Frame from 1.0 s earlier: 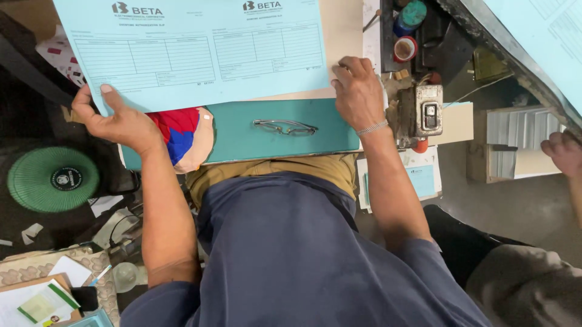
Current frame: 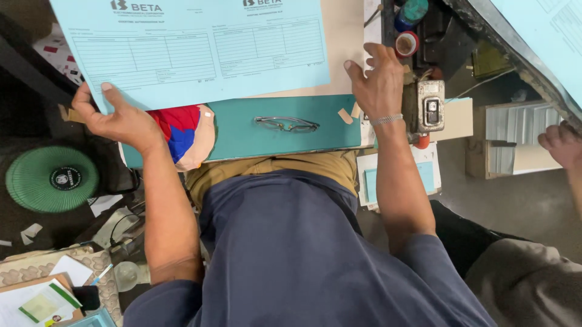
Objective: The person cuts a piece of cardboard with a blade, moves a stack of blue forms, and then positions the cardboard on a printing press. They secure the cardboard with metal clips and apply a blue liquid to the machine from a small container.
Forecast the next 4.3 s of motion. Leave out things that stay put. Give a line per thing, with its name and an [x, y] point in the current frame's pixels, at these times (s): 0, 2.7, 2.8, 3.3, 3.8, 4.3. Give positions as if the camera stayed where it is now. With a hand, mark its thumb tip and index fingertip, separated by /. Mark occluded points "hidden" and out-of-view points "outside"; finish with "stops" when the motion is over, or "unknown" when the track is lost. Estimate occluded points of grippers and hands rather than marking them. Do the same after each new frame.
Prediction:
light blue printed BETA form: [195, 44] [226, 26] stops
beige cardboard sheet: [341, 41] [369, 30] [346, 13] outside outside outside
right hand: [350, 64]/[366, 48] [548, 23]/[536, 25] [509, 24]/[519, 16] [417, 21]/outside outside outside

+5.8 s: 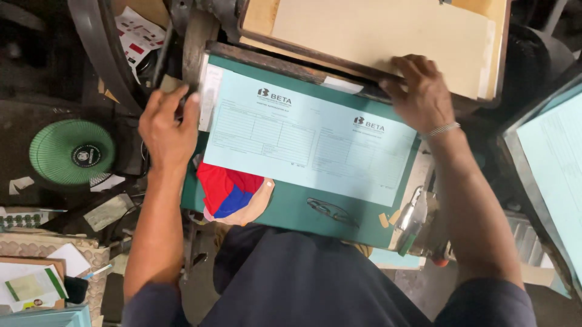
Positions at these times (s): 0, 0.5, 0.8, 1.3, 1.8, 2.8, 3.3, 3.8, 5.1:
beige cardboard sheet: [382, 38] hidden hidden hidden hidden hidden [425, 56] [380, 53] [359, 52]
large black press flywheel: [105, 55] [105, 55] [105, 55] [97, 58] [91, 60] [121, 16] [135, 62] stops
left hand: [197, 97]/[187, 88] [217, 147]/[191, 125] [229, 159]/[195, 126] unknown

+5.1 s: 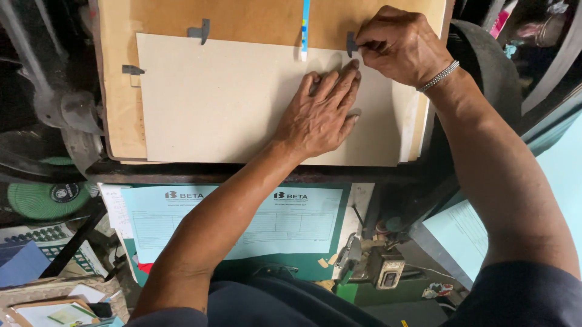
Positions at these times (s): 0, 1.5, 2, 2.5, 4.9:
eyeglasses: [275, 271] [275, 271] [275, 271] [275, 271] [301, 304]
small gray metal clip: [353, 44] [357, 51] [356, 44] [355, 42] [376, 200]
right hand: [366, 46]/[365, 42] [372, 44]/[368, 36] [365, 44]/[366, 38] [369, 32]/[368, 33] [306, 313]/[301, 308]

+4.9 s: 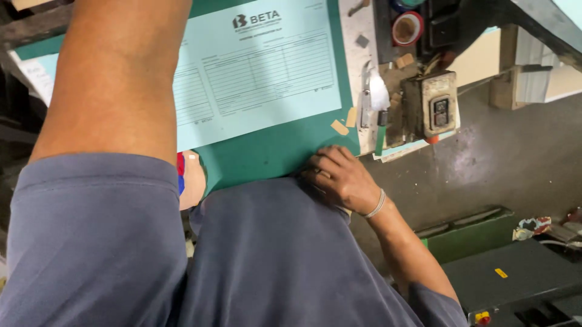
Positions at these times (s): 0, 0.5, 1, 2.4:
eyeglasses: [307, 173] [298, 151] [276, 138] [293, 137]
small blue container with green lid: [406, 4] [406, 4] [406, 4] [473, 75]
right hand: [317, 182]/[306, 170] [313, 150]/[310, 143] [302, 153]/[304, 140] [450, 61]/[502, 58]

